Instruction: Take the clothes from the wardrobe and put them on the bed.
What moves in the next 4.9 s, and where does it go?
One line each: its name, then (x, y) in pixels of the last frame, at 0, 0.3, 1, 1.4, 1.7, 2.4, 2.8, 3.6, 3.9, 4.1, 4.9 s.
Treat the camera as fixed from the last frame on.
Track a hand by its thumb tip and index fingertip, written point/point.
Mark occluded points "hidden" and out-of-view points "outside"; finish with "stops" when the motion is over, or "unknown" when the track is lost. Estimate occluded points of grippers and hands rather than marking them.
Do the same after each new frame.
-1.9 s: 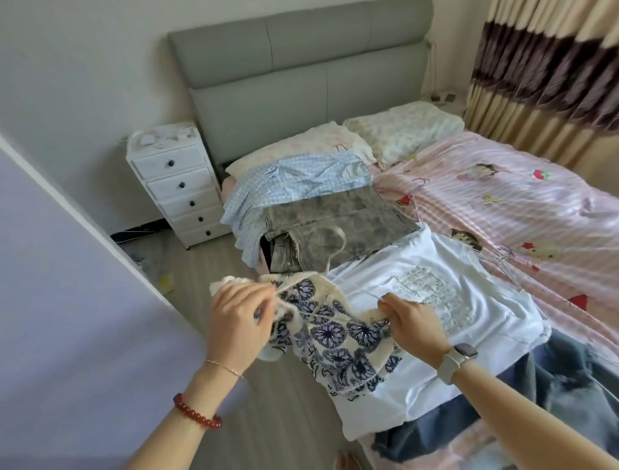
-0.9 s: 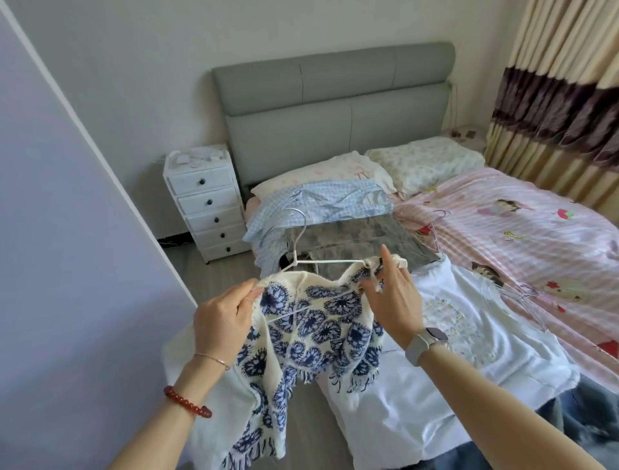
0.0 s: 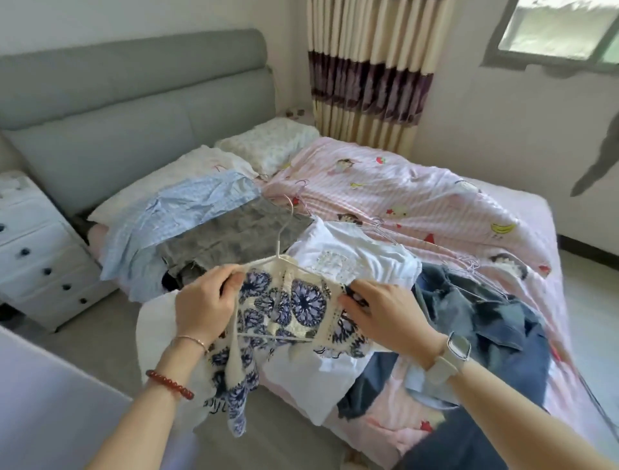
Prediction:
blue and cream crochet cardigan on hanger: (280, 320) (390, 393) (523, 327) (486, 320) (469, 331) (469, 331) hidden hidden hidden hidden hidden
left hand: (242, 267)/(244, 269) (367, 345)/(350, 351) (491, 257)/(482, 256) (459, 267)/(457, 251) (457, 281)/(453, 271) (287, 328)/(272, 314) outside unknown
right hand: (338, 292)/(352, 304) (449, 377)/(467, 393) (565, 287)/(559, 292) (515, 284)/(518, 290) (502, 292)/(507, 286) (344, 283)/(334, 268) outside unknown

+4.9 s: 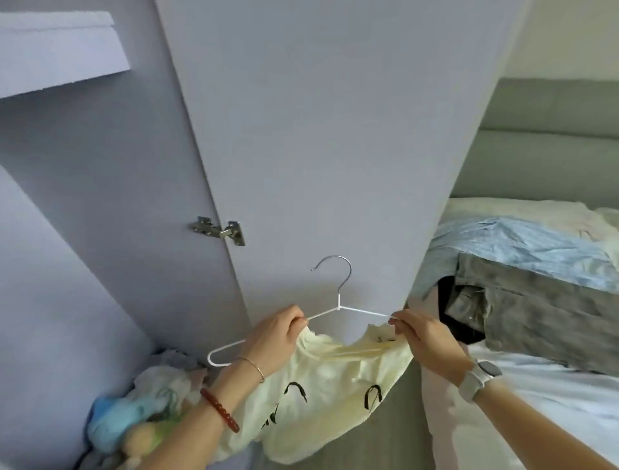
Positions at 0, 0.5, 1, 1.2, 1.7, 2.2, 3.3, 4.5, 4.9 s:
cream top with black bows on hanger: (324, 392) (520, 370) (484, 294) (474, 248) (515, 185) (499, 250) (505, 246) stops
left hand: (303, 316)/(299, 326) (548, 273)/(538, 281) (499, 173)/(487, 160) (489, 148)/(474, 135) (539, 167)/(532, 152) (516, 268)/(515, 260) (407, 356)/(394, 340) outside outside
right hand: (399, 320)/(391, 320) outside (584, 226)/(575, 232) (563, 172)/(555, 180) outside/(612, 187) (616, 282)/(613, 288) (438, 330)/(426, 327) outside outside

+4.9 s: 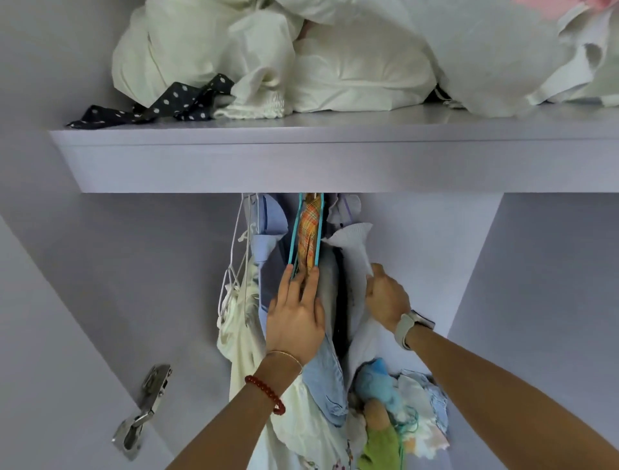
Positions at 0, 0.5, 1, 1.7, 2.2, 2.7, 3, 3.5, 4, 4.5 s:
gray lettered sweater on purple hanger: (358, 305) (395, 331) (430, 395) hidden hidden hidden hidden hidden hidden hidden
left hand: (316, 300)/(315, 275) (317, 302)/(314, 281) (422, 290)/(407, 252) unknown
right hand: (370, 276)/(371, 268) (418, 275)/(415, 272) (535, 374)/(527, 378) unknown

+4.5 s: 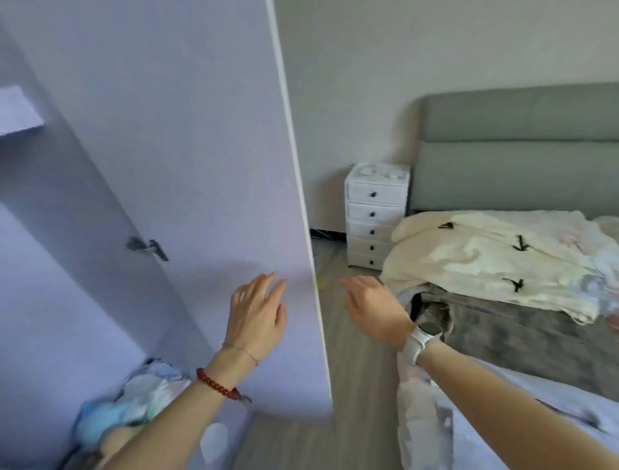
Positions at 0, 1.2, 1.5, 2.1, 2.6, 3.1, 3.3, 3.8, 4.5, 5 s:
light blue jeans on teal hanger: hidden outside outside outside (64, 369) (231, 413) (264, 415) (433, 381) (466, 278) (509, 318)
left hand: (275, 317)/(279, 292) outside outside outside outside (164, 325)/(159, 344) (264, 325)/(250, 346) (483, 254)/(469, 275) (560, 228)/(558, 209) (546, 350)/(547, 332)
right hand: (345, 289)/(337, 280) outside outside outside (20, 300)/(23, 315) (237, 307)/(248, 321) (312, 324)/(339, 339) (551, 321)/(554, 343) outside/(603, 261) outside

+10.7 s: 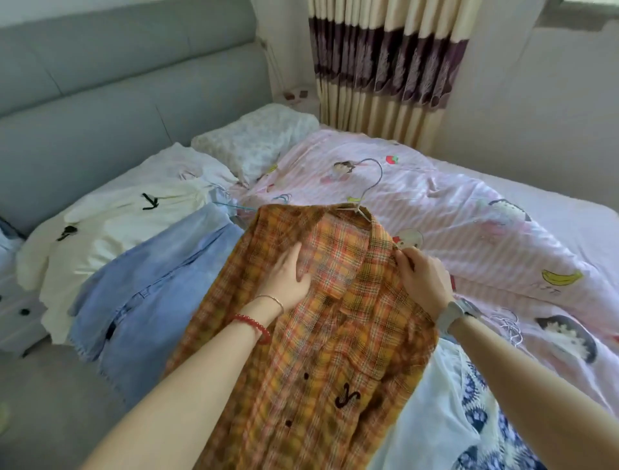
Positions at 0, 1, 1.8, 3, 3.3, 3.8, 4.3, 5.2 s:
orange plaid shirt on hanger: (314, 349) (302, 357) stops
left hand: (309, 269)/(298, 239) (224, 294)/(221, 277) unknown
right hand: (398, 249)/(402, 266) (280, 259)/(277, 245) unknown

